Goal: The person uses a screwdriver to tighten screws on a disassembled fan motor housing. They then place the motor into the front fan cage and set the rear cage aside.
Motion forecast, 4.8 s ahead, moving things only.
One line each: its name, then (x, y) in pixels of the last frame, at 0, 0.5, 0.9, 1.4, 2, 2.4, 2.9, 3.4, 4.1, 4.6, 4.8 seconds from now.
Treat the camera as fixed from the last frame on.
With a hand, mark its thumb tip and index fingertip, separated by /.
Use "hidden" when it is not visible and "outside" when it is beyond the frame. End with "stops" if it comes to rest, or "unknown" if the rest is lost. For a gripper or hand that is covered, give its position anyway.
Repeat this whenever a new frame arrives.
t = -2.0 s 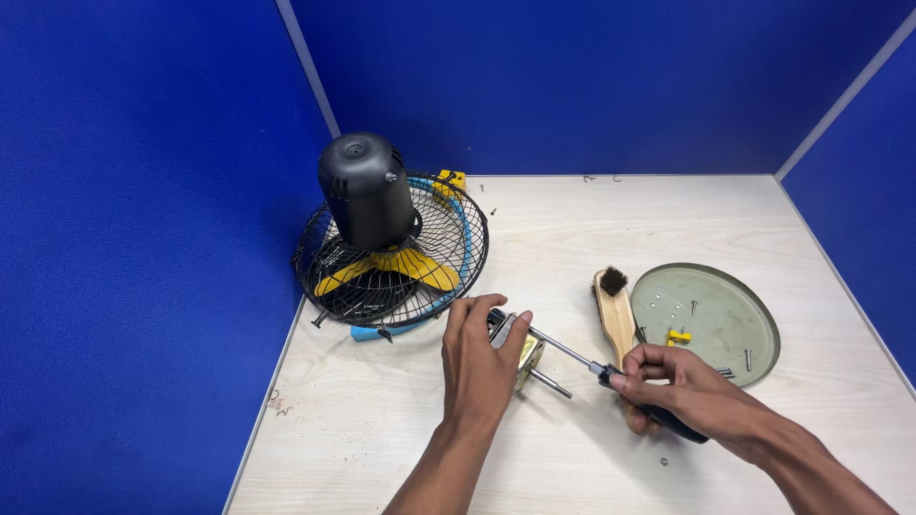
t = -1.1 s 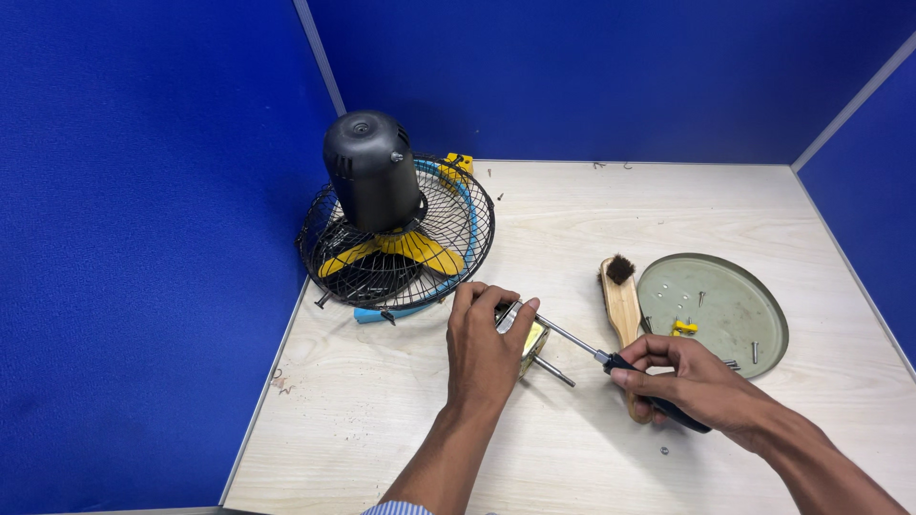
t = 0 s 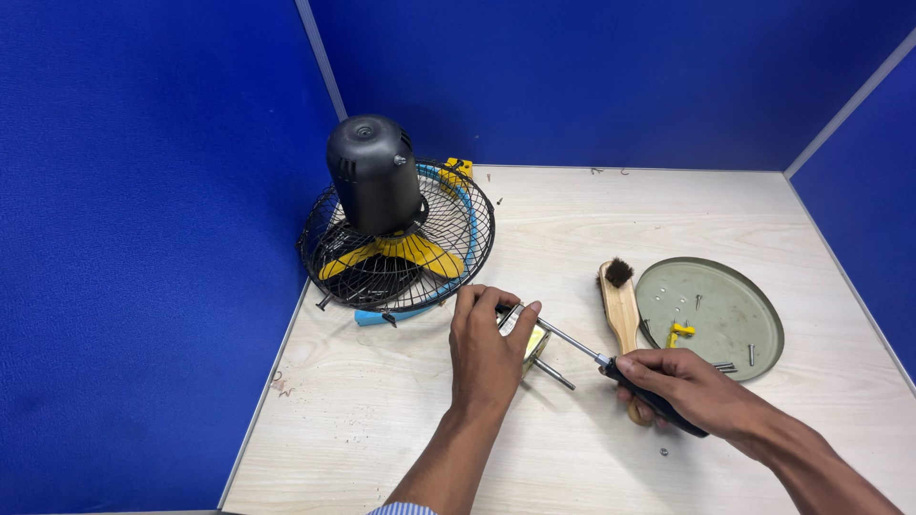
right hand: (616, 365)/(625, 395) (617, 359)/(622, 395) (610, 370)/(619, 378) (609, 366)/(616, 366) (607, 364)/(618, 369) (605, 352)/(613, 379) (606, 364)/(615, 367) (607, 366)/(615, 367) (604, 377)/(617, 368) (603, 374)/(617, 371) (606, 372)/(615, 378)

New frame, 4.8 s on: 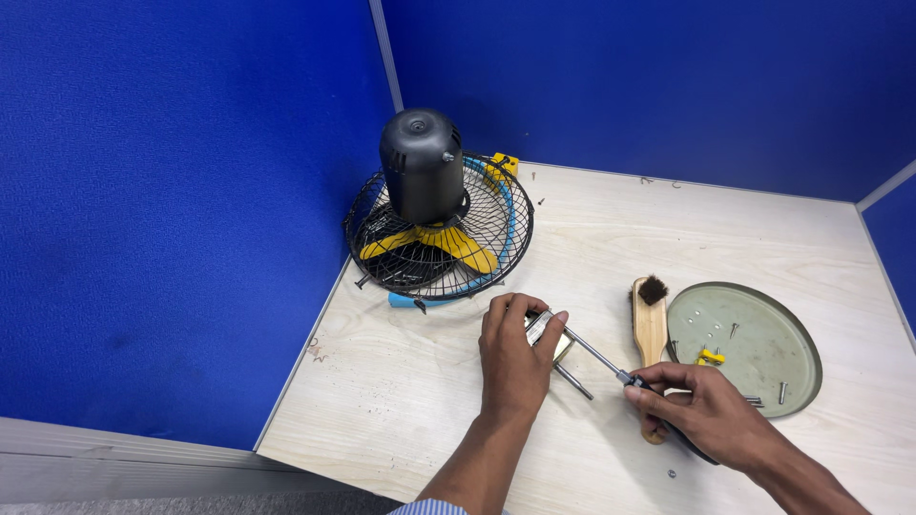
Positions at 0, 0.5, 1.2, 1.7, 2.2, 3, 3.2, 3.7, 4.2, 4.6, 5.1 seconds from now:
black-handled screwdriver: (637, 385) (639, 383) (635, 385) (636, 384) (644, 393) (644, 373) (630, 370) (606, 374) (597, 383) stops
wooden brush: (650, 329) (650, 329) (650, 329) (650, 329) (650, 329) (650, 329) (650, 329) (657, 327) (624, 331) (637, 328) (637, 328)
left hand: (562, 317)/(543, 314) (566, 319)/(547, 313) (563, 319)/(545, 313) (559, 318)/(545, 315) (566, 324)/(554, 322) (580, 395)/(517, 297) (566, 389)/(523, 315) (574, 364)/(523, 303) (585, 363)/(523, 310) (598, 370)/(530, 313) (610, 364)/(540, 309)
right hand: (627, 391)/(637, 398) (620, 390)/(634, 389) (624, 382)/(633, 394) (626, 384)/(639, 408) (639, 380)/(649, 424) (649, 393)/(649, 382) (623, 395)/(639, 370) (586, 414)/(604, 354) (609, 400)/(624, 376) (777, 414)/(792, 401) (775, 405)/(774, 402)

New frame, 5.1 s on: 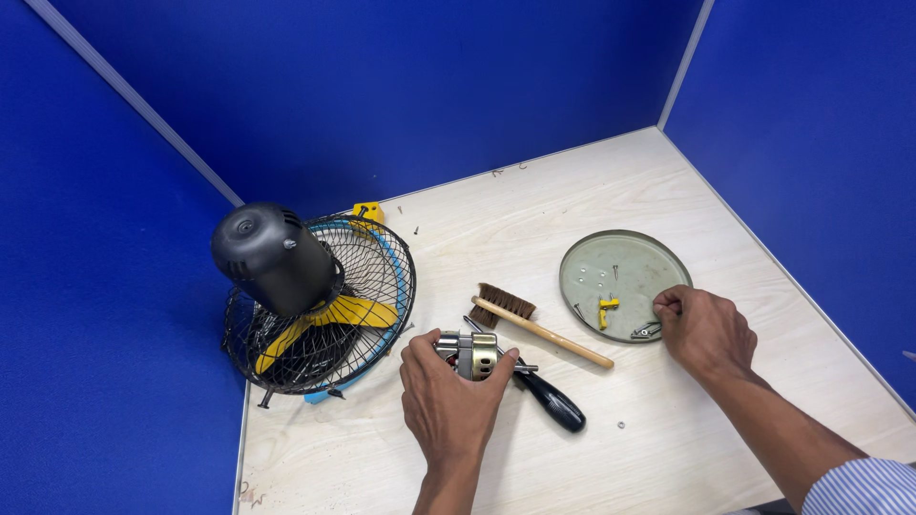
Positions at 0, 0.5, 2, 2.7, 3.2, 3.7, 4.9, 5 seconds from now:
long silver screw: (661, 306) (667, 293) (462, 346) (463, 348) (476, 345) (473, 338) hidden hidden
left hand: (517, 358)/(438, 338) (509, 357)/(433, 342) (502, 368)/(442, 341) (500, 364)/(451, 337) (500, 368)/(460, 327) (507, 369)/(468, 326) (501, 392)/(480, 340) (502, 391)/(481, 338)
right hand: (659, 315)/(659, 312) (670, 299)/(666, 298) (481, 343)/(482, 344) (483, 350)/(488, 352) (490, 344)/(493, 349) (488, 338)/(489, 344) (495, 360)/(484, 334) (494, 360)/(485, 333)

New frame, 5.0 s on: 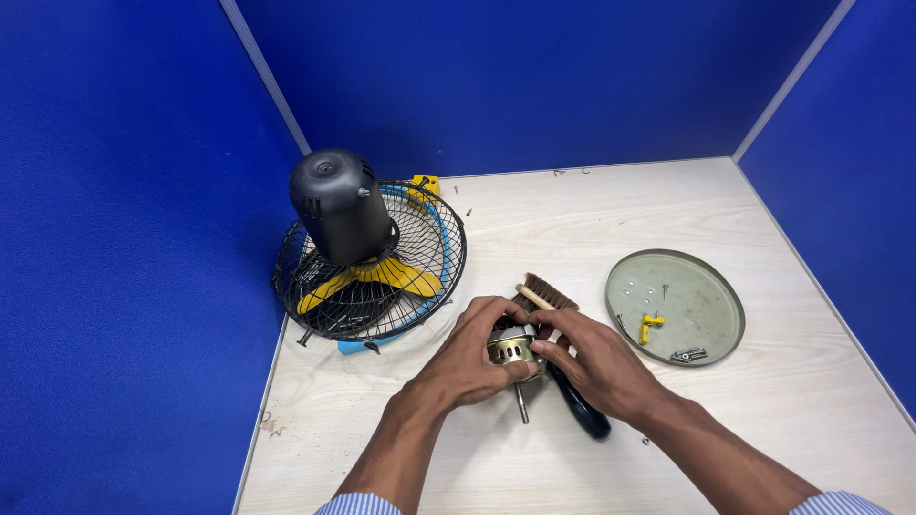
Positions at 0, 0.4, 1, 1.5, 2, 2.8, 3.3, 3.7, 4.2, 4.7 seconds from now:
metal fan motor with shaft: (512, 345) (512, 347) (512, 349) (511, 347) (511, 343) (511, 343) (510, 351) (496, 331) (488, 326) (489, 321)
left hand: (536, 378)/(523, 325) (539, 384)/(527, 328) (538, 384)/(526, 326) (537, 379)/(525, 326) (536, 373)/(523, 323) (536, 369)/(520, 321) (537, 385)/(527, 325) (496, 367)/(485, 336) (493, 367)/(488, 347) (488, 360)/(483, 351)
right hand: (534, 348)/(528, 321) (530, 355)/(533, 333) (534, 362)/(529, 331) (541, 357)/(539, 349) (542, 350)/(542, 343) (540, 344)/(547, 340) (536, 344)/(530, 327) (527, 345)/(527, 330) (517, 353)/(518, 338) (515, 361)/(514, 343)

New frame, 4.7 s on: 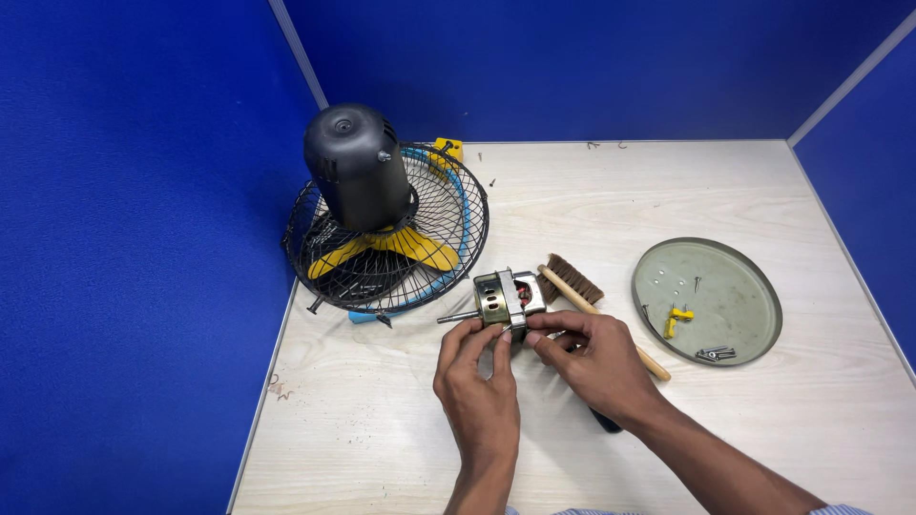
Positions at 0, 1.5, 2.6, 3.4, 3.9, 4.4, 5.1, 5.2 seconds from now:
metal fan motor with shaft: (508, 300) (511, 283) (515, 287) (510, 286) (514, 286) (508, 280) (522, 288) (521, 289)
long silver screw: hidden hidden hidden (707, 349) (705, 334) (591, 302) (550, 303) (553, 294)
left hand: (505, 341)/(500, 331) (528, 330)/(506, 301) (517, 325)/(504, 304) (513, 326)/(495, 309) (520, 323)/(498, 305) (519, 317)/(498, 311) (540, 328)/(511, 321) (537, 328)/(512, 320)
right hand: (532, 345)/(532, 325) (542, 318)/(544, 303) (734, 338)/(726, 322) (723, 367)/(714, 359) (715, 343)/(718, 350) (599, 313)/(597, 306) (557, 314)/(557, 305) (559, 309)/(557, 302)

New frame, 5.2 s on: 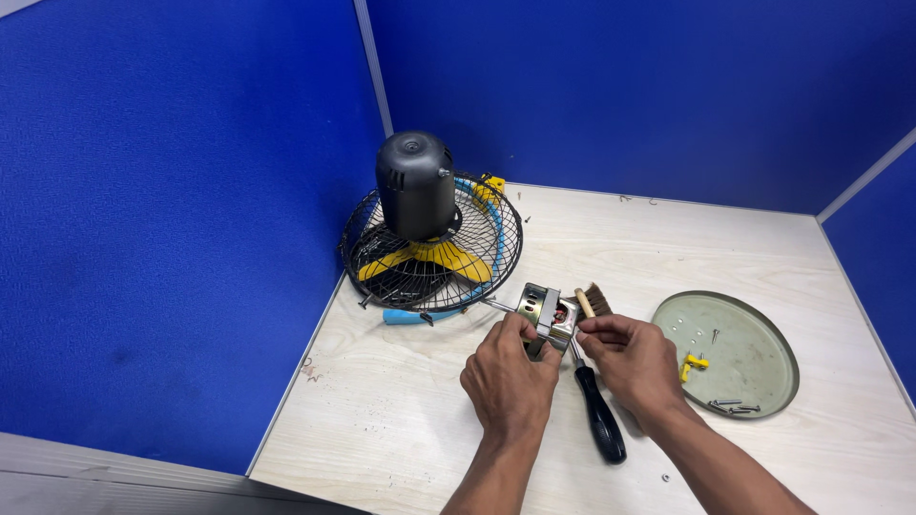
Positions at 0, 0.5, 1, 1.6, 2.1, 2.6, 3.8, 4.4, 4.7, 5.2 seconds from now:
black-handled screwdriver: (587, 381) (587, 381) (587, 381) (587, 381) (587, 381) (587, 381) (592, 387) (619, 398) (678, 420) (632, 332)
metal fan motor with shaft: (547, 315) (543, 318) (563, 318) (554, 330) (548, 365) (547, 385) stops
left hand: (557, 354)/(534, 343) (552, 356)/(543, 328) (559, 351)/(560, 329) (580, 355)/(551, 299) (566, 337)/(522, 314) (554, 333)/(507, 364) (503, 362)/(503, 365) (514, 363)/(508, 368) (504, 357)/(504, 361) (510, 366)/(511, 370)
right hand: (580, 340)/(579, 334) (581, 332)/(577, 324) (597, 335)/(593, 328) (609, 343)/(606, 339) (605, 341)/(603, 336) (594, 339)/(591, 336) (605, 402)/(606, 376) (616, 416)/(619, 399) (676, 435)/(657, 414) (614, 347)/(617, 351)

